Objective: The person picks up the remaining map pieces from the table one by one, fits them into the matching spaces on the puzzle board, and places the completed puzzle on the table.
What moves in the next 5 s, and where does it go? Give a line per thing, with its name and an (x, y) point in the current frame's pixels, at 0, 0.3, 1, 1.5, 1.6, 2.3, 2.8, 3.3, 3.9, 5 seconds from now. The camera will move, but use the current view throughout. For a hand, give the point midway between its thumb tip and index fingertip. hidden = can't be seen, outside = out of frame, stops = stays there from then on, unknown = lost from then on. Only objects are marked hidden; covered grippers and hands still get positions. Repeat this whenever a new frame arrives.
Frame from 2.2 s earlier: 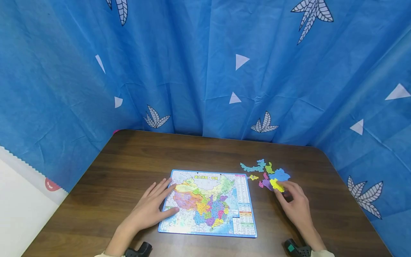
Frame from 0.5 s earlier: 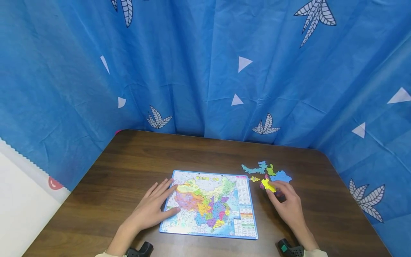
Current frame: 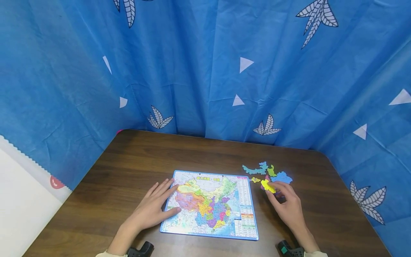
yellow map puzzle piece: (267, 186) (267, 186) (265, 186) (264, 185) (263, 185) (260, 184) (259, 184) (257, 184) (255, 183) (249, 183)
right hand: (269, 191) (269, 191) (267, 190) (265, 189) (265, 189) (262, 189) (260, 189) (258, 189) (255, 188) (250, 188)

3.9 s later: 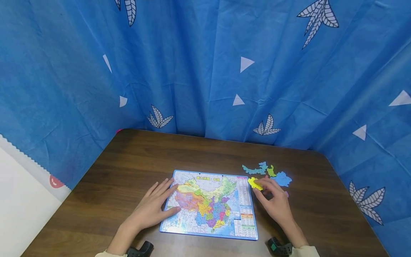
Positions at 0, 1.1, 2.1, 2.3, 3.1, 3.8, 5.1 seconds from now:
yellow map puzzle piece: (254, 183) (248, 183) (244, 184) (243, 184) (240, 184) (240, 182) (237, 183)
right hand: (255, 188) (249, 188) (244, 188) (243, 189) (240, 189) (240, 187) (237, 187)

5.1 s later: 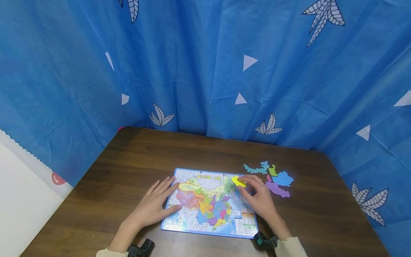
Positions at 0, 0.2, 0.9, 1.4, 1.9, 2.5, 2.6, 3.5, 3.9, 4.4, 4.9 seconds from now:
yellow map puzzle piece: (238, 182) (237, 185) (236, 185) (236, 184) (236, 182) (233, 179) (233, 179) (222, 177) (217, 178) (214, 180) (212, 184)
right hand: (238, 186) (237, 189) (236, 189) (236, 188) (236, 186) (234, 184) (233, 184) (222, 181) (216, 182) (213, 183) (211, 188)

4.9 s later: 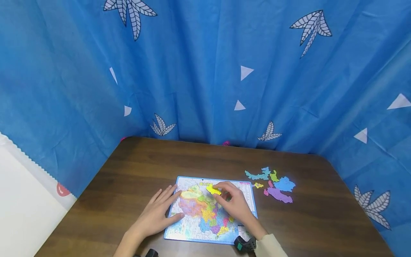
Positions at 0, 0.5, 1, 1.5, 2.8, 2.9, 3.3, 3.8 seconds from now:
yellow map puzzle piece: (213, 190) (213, 191) (213, 191) (212, 191) (208, 191) (207, 192) (203, 197) (201, 200)
right hand: (213, 194) (212, 195) (211, 196) (210, 196) (206, 195) (205, 196) (200, 201) (199, 205)

